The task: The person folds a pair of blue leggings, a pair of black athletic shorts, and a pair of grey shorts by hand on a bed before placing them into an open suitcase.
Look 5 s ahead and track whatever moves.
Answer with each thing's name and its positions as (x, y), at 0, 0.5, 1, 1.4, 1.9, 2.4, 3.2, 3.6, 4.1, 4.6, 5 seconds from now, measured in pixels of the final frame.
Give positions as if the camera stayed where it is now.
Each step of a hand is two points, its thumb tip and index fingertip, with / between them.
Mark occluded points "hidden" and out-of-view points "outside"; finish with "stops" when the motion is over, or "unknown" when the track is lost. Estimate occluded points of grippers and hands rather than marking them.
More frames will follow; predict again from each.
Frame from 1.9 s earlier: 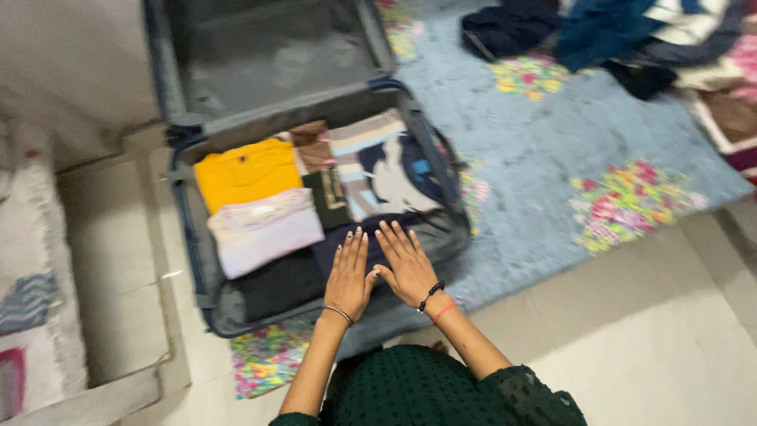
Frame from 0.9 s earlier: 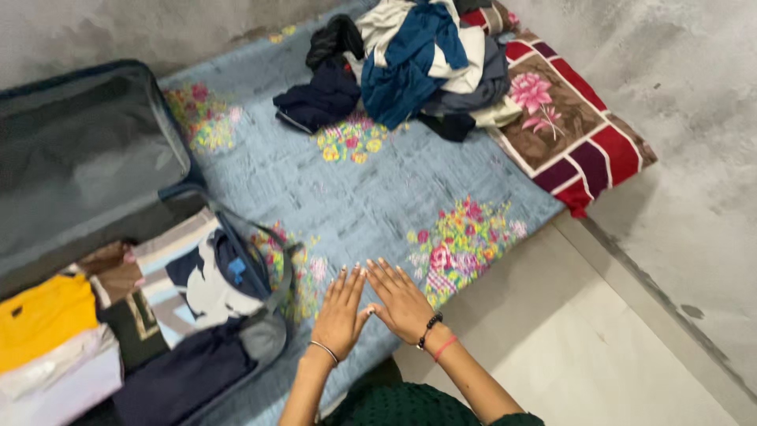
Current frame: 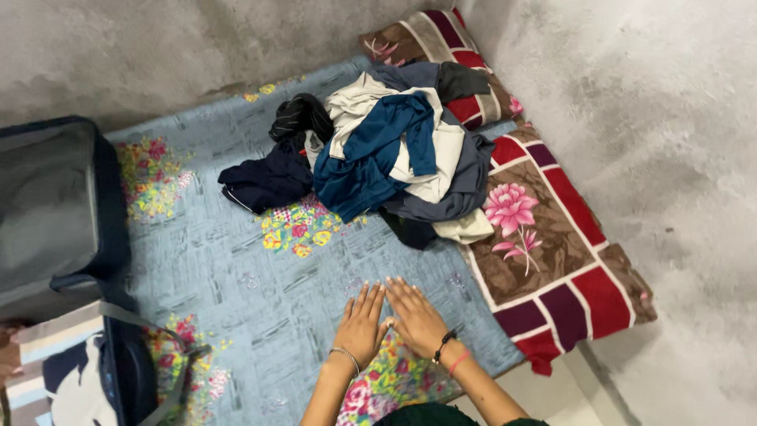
blue leggings: (369, 154) (369, 154) (386, 149) (386, 160) (370, 236) (339, 302) (364, 377) (389, 362) (400, 365) (398, 369) (399, 372)
left hand: (390, 322)/(380, 288) (403, 213)/(394, 184) (396, 181)/(366, 168) (360, 206)/(358, 195) (326, 283)/(329, 270) (277, 392)/(280, 379) outside outside outside outside outside
right hand: (390, 321)/(387, 286) (403, 210)/(399, 180) (409, 137)/(384, 124) (413, 161)/(403, 149) (398, 237)/(395, 235) (373, 267)/(359, 259) (424, 369)/(395, 333) (447, 336)/(441, 319) (337, 402)/(324, 368) outside outside/(314, 421)

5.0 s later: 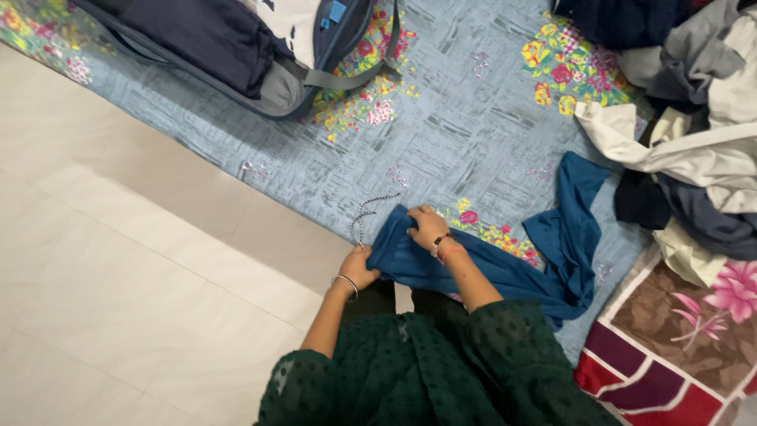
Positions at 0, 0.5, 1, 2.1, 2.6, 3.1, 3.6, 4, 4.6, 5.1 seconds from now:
blue leggings: (503, 270) (454, 242) (419, 191) (431, 218) (432, 215) (474, 230) (471, 222) (480, 226) (466, 223) (451, 218)
left hand: (379, 271)/(373, 256) (357, 214)/(344, 209) (312, 191)/(305, 188) (461, 264)/(464, 265) (482, 269)/(480, 278) (455, 265)/(471, 246) (496, 281)/(489, 279) (545, 314)/(532, 313) (514, 307)/(510, 317) (406, 237)/(403, 234)
right hand: (408, 230)/(409, 218) (409, 162)/(407, 154) (423, 188)/(422, 159) (616, 300)/(610, 283) (591, 338)/(577, 317) (701, 377)/(700, 376) (688, 381)/(676, 364) (688, 350)/(693, 339) (610, 287)/(617, 273) (565, 247)/(560, 239)

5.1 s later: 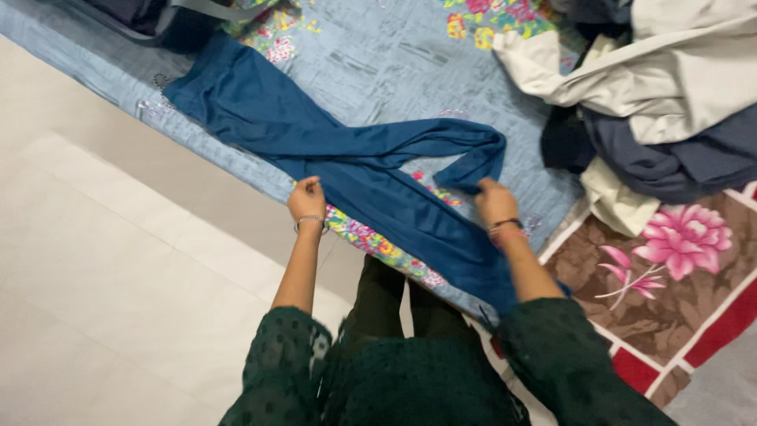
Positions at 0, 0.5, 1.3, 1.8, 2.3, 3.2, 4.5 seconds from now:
blue leggings: (355, 160) (358, 169) (362, 186) (378, 177) (389, 194) (526, 232) (464, 193)
left hand: (316, 183)/(315, 180) (288, 147)/(308, 150) (279, 195)/(266, 192) (455, 207)/(466, 198) (439, 184)/(441, 181) (590, 244)/(609, 217) (304, 163)/(283, 145)
right hand: (482, 193)/(479, 185) (602, 267)/(602, 244) (565, 303)/(569, 292) (569, 317)/(571, 306) (590, 298)/(599, 292) (746, 364)/outside (388, 181)/(383, 164)

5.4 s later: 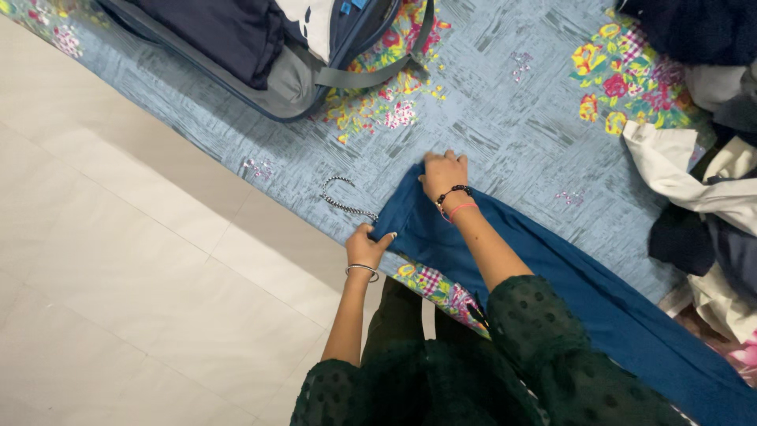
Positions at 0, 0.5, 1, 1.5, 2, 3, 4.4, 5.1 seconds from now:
blue leggings: (550, 270) (515, 244) (510, 274) (496, 276) (510, 285) (499, 283) (520, 292) (566, 312)
left hand: (394, 235)/(373, 233) (343, 177)/(318, 170) (429, 295)/(419, 284) (405, 292)/(399, 286) (410, 305)/(408, 291) (509, 357)/(519, 326) (582, 285)/(584, 277) (623, 398)/(626, 384)
right hand: (423, 179)/(425, 165) (398, 145)/(399, 117) (481, 314)/(477, 302) (517, 354)/(508, 335) (577, 300)/(582, 285) (624, 355)/(627, 345) (709, 420)/(715, 419) outside

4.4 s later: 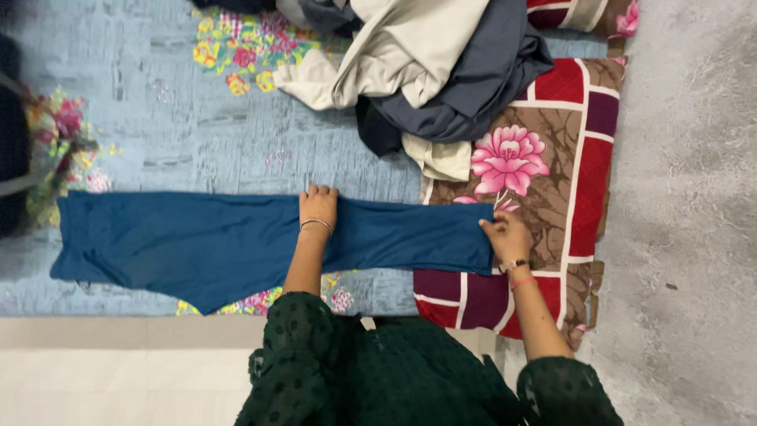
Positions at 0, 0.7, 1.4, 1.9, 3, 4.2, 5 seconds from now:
blue leggings: (272, 240) (287, 231) (296, 238) (290, 241) (213, 254) (165, 243) (169, 237)
left hand: (330, 199)/(333, 192) (414, 257)/(408, 245) (415, 261)/(410, 252) (414, 279)/(413, 251) (293, 233)/(294, 217) (68, 244)/(38, 235) (69, 251)/(80, 260)
right hand: (481, 224)/(493, 219) (482, 249)/(494, 251) (494, 250)/(505, 246) (496, 205)/(502, 216) (363, 263)/(357, 244) (247, 291)/(250, 281) (201, 294)/(195, 284)

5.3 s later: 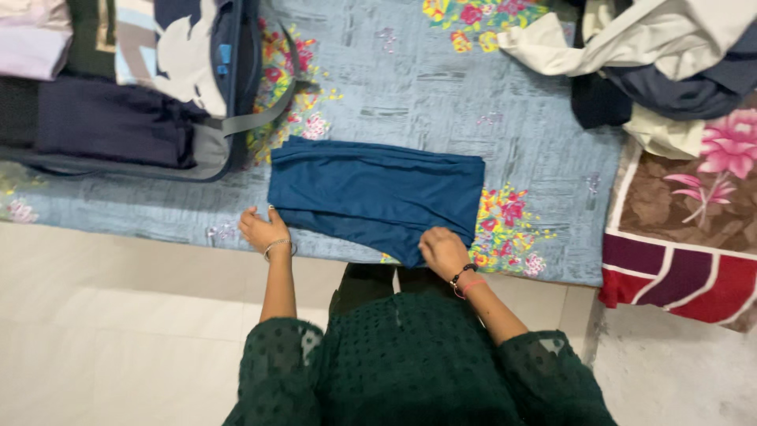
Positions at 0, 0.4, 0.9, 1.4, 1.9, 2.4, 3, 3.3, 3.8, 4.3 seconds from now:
blue leggings: (378, 195) (383, 189) (384, 188) (386, 185) (385, 193) (386, 203) (344, 196) (335, 194) (334, 202) (353, 173)
left hand: (273, 208)/(263, 212) (403, 215)/(412, 202) (479, 163)/(482, 152) (489, 158)/(490, 143) (415, 214)/(415, 203) (382, 209)/(382, 198) (294, 192)/(302, 179) (285, 190)/(282, 186) (295, 201)/(281, 191) (319, 199)/(320, 190)
right hand: (420, 250)/(422, 246) (471, 245)/(476, 236) (474, 246)/(476, 242) (472, 246)/(474, 243) (465, 216)/(476, 218) (455, 216)/(466, 188) (305, 201)/(316, 164) (287, 217)/(293, 173) (365, 218)/(375, 206) (372, 175)/(371, 149)

